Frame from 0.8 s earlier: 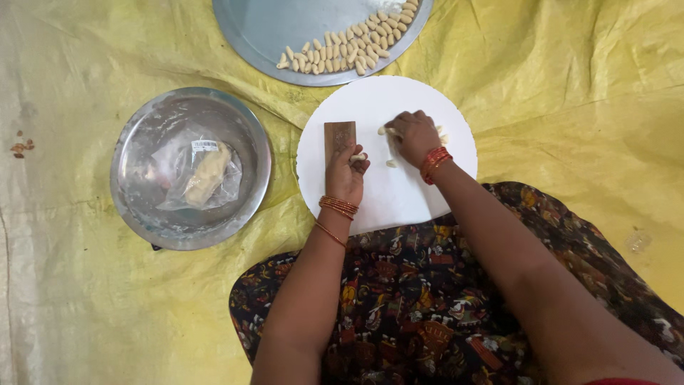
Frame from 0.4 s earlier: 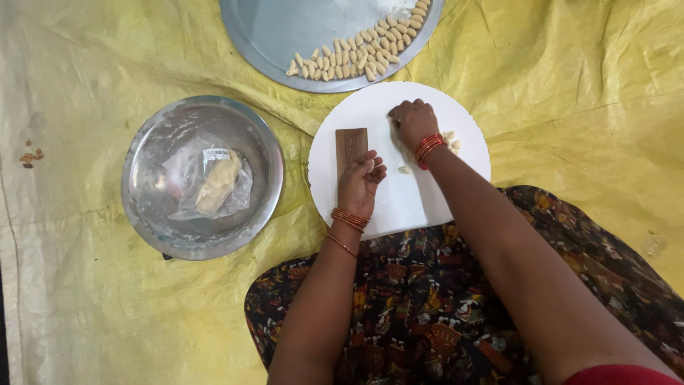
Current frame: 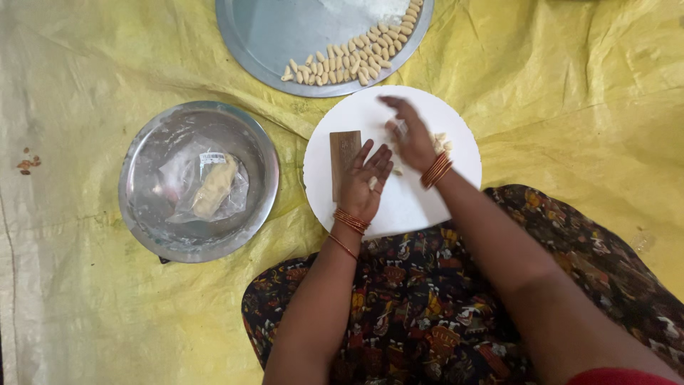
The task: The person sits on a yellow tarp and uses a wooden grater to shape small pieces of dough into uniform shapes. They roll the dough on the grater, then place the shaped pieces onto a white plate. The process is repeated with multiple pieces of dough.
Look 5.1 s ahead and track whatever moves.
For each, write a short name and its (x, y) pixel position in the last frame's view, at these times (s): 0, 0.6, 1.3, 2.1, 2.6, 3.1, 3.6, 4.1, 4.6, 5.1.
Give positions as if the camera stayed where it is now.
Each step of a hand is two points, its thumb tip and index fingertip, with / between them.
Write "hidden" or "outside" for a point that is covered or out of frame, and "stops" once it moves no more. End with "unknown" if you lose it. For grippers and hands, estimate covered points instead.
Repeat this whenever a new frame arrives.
small dough ball: (373, 183) hidden hidden hidden hidden (374, 169) (388, 112) stops
left hand: (374, 169)/(371, 147) (340, 163)/(340, 134) (319, 160)/(354, 137) (316, 162)/(349, 141) (336, 163)/(375, 147) (318, 155)/(371, 150) (319, 155)/(350, 147) (339, 155)/(354, 145) (302, 164)/(338, 131) (312, 161)/(348, 138)
right hand: (388, 124)/(384, 99) (344, 178)/(330, 132) (350, 201)/(339, 141) (344, 204)/(331, 148) (348, 205)/(332, 149) (378, 163)/(371, 151) (386, 158)/(383, 147) (358, 183)/(354, 176) (337, 200)/(323, 160) (337, 186)/(332, 138)

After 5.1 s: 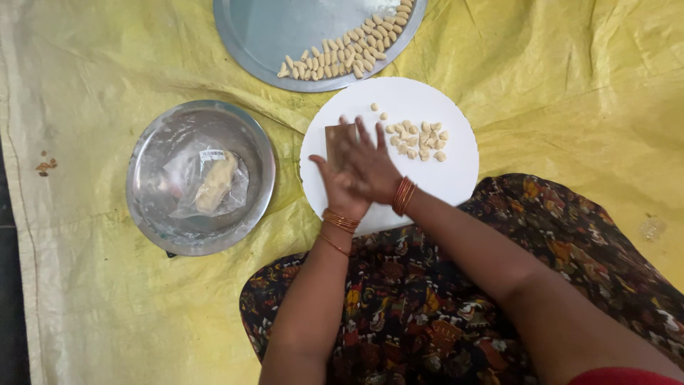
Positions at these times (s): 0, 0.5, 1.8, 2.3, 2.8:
small dough ball: hidden hidden hidden (371, 159) (370, 136)
left hand: (311, 161)/(347, 136) (354, 165)/(345, 135) (329, 155)/(379, 142) (323, 152)/(368, 143) (334, 153)/(357, 148)
right hand: (335, 186)/(329, 138) (331, 192)/(319, 137) (354, 146)/(346, 121) (377, 165)/(372, 152) (403, 140)/(397, 126)

